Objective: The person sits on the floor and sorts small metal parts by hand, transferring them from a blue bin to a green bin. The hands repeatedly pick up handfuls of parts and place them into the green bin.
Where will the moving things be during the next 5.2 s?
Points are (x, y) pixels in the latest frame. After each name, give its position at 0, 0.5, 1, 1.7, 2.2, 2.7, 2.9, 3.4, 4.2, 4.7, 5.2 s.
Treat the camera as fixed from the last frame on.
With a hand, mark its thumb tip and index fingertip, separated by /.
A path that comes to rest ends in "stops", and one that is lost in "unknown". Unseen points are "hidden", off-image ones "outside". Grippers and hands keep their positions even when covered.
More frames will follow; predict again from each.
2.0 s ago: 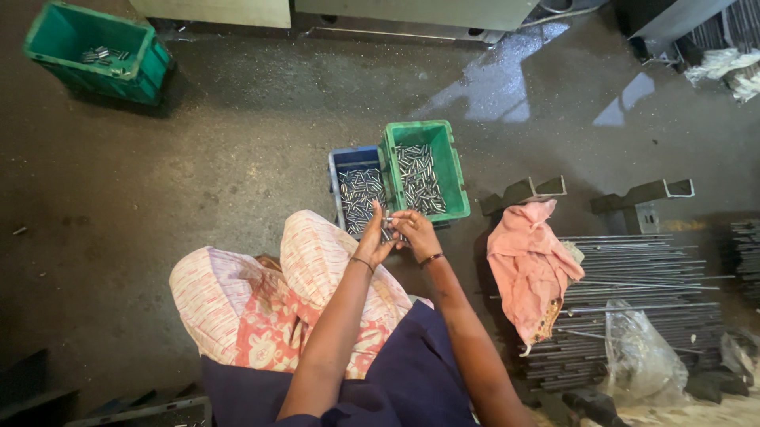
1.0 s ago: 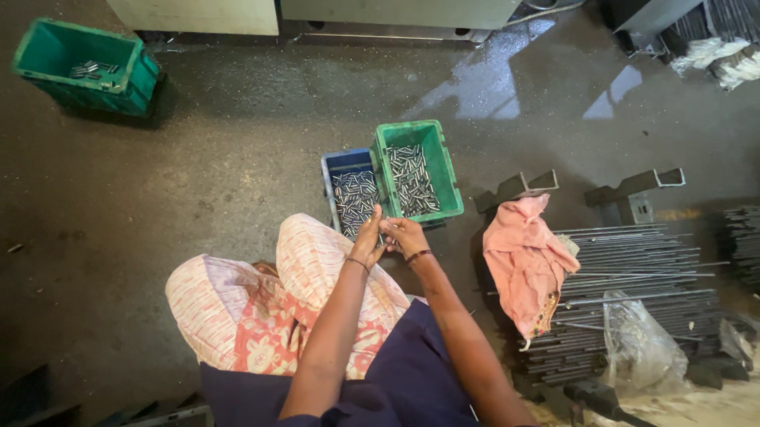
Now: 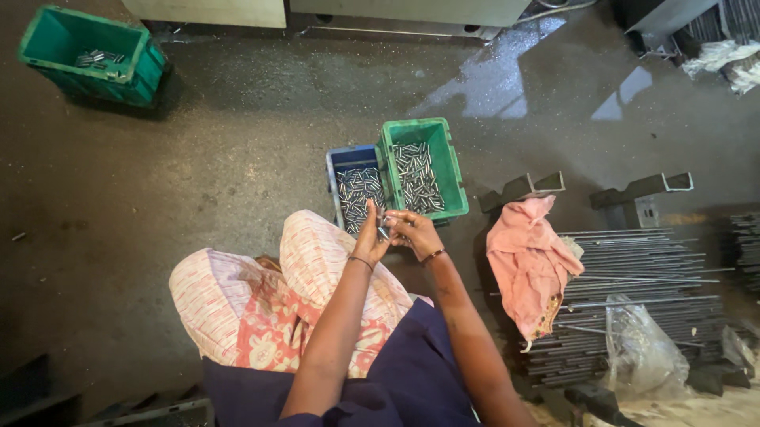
left hand: (368, 197)/(388, 209) (368, 196)/(384, 209) (365, 194)/(380, 200) (368, 194)/(400, 197) (369, 193)/(396, 200) (376, 196)/(396, 206) (374, 195)/(395, 204) (375, 196)/(401, 204) (367, 197)/(400, 199) (371, 196)/(401, 201) (379, 199)/(407, 211)

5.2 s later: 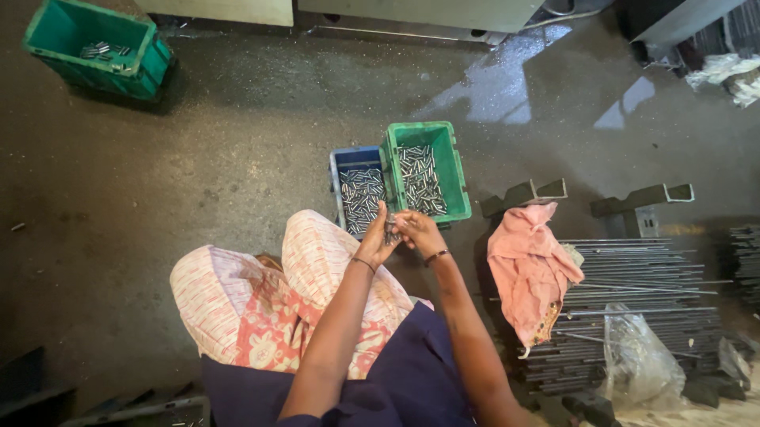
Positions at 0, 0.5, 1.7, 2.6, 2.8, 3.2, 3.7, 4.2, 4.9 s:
left hand: (381, 200)/(409, 213) (372, 197)/(402, 206) (363, 193)/(393, 202) (369, 196)/(399, 203) (377, 198)/(406, 202) (375, 199)/(405, 205) stops
right hand: (398, 222)/(394, 219) (393, 230)/(395, 229) (381, 235)/(388, 231) (408, 214)/(401, 221) (390, 222)/(388, 222) (400, 222)/(395, 218) (390, 220)/(390, 215) (391, 219)/(389, 215) (384, 236)/(381, 233)

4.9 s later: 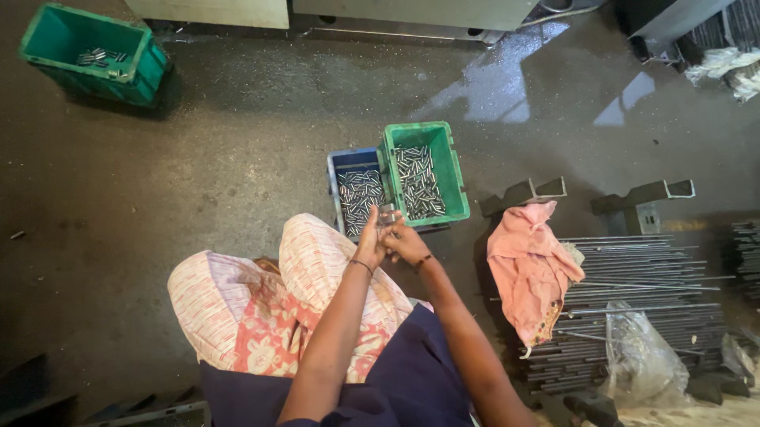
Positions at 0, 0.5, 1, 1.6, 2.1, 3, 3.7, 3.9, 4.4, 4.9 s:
small flat metal gauge: (386, 215) (386, 220) (371, 226) (389, 233) (387, 235) (383, 224) (380, 220) (382, 216) (385, 205) (379, 212)
handful of short steel pins: (393, 235) (400, 240) (390, 212) hidden hidden hidden hidden hidden hidden hidden
handful of short steel pins: hidden hidden hidden hidden (413, 199) (423, 199) (443, 193) (444, 193) (388, 223) (380, 232)
left hand: (374, 200)/(400, 210) (374, 201)/(394, 215) (352, 208)/(368, 214) (377, 232)/(387, 232) (374, 237)/(382, 239) (372, 220)/(380, 221) (367, 216)/(377, 218) (370, 212)/(378, 211) (373, 206)/(395, 204) (367, 203)/(381, 209)
right hand: (383, 237)/(380, 234) (395, 221)/(389, 217) (394, 197)/(389, 191) (391, 173)/(398, 156) (397, 211)/(400, 195) (412, 196)/(415, 188) (457, 172)/(446, 169) (457, 171)/(447, 172) (387, 224)/(383, 221) (406, 202)/(410, 194)

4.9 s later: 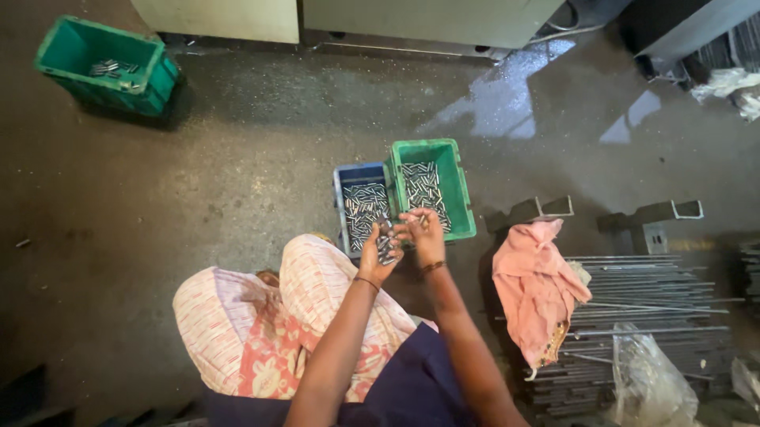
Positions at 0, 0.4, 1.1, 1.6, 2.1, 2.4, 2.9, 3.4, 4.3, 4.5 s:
small flat metal gauge: (385, 227) (398, 236) (401, 240) (399, 233) (400, 239) (399, 239) (393, 236) stops
left hand: (373, 217)/(387, 224) (388, 221)/(404, 232) (397, 224)/(409, 239) (389, 220)/(402, 236) (391, 223)/(407, 242) (391, 223)/(406, 243) (384, 222)/(396, 234) (380, 219)/(400, 239) (376, 219)/(389, 232) (379, 218)/(394, 241)
right hand: (411, 218)/(416, 209) (422, 224)/(420, 223) (411, 238)/(410, 234) (411, 242)/(406, 241) (413, 238)/(408, 234) (410, 239)/(406, 233) (403, 249)/(402, 249) (402, 245)/(397, 242) (391, 256)/(395, 248) (390, 257)/(393, 249)

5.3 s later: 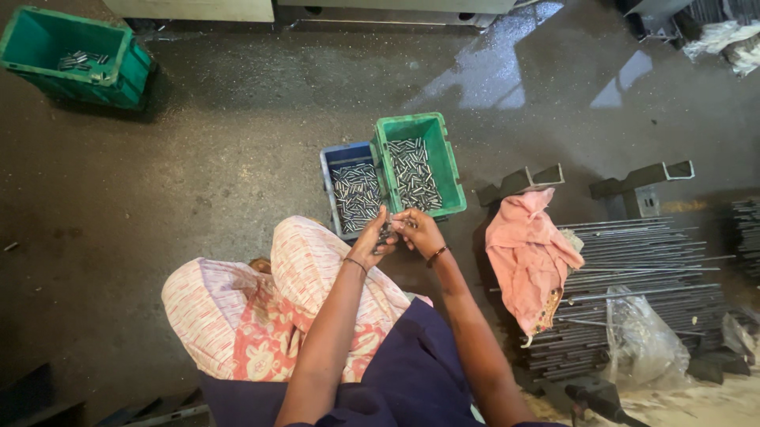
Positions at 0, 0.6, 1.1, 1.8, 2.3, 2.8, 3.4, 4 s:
small flat metal gauge: (388, 219) (387, 219) (385, 218) (387, 216) (388, 216) (385, 216) (385, 215) (369, 213)
handful of short steel pins: (385, 236) (383, 235) (393, 234) (395, 231) (390, 234) (392, 234) (392, 231) (370, 226)
left hand: (381, 206)/(394, 222) (378, 203)/(397, 219) (376, 204)/(397, 219) (376, 204)/(388, 216) (378, 203)/(403, 210) (375, 203)/(400, 210) (376, 202)/(393, 214) (351, 200)/(369, 201)

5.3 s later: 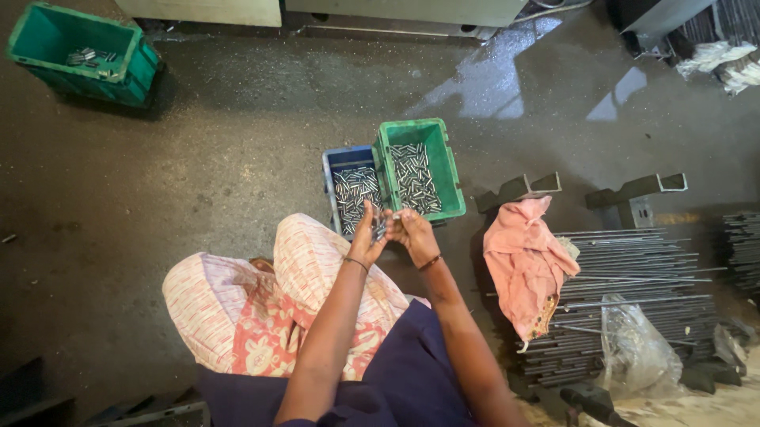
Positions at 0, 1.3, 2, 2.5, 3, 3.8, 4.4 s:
handful of short steel pins: (379, 230) (386, 232) (384, 235) (388, 237) stops
left hand: (367, 197)/(388, 209) (373, 201)/(398, 212) (376, 201)/(395, 215) (381, 205)/(404, 214) (367, 199)/(392, 209) (379, 203)/(409, 214) (378, 203)/(395, 215)

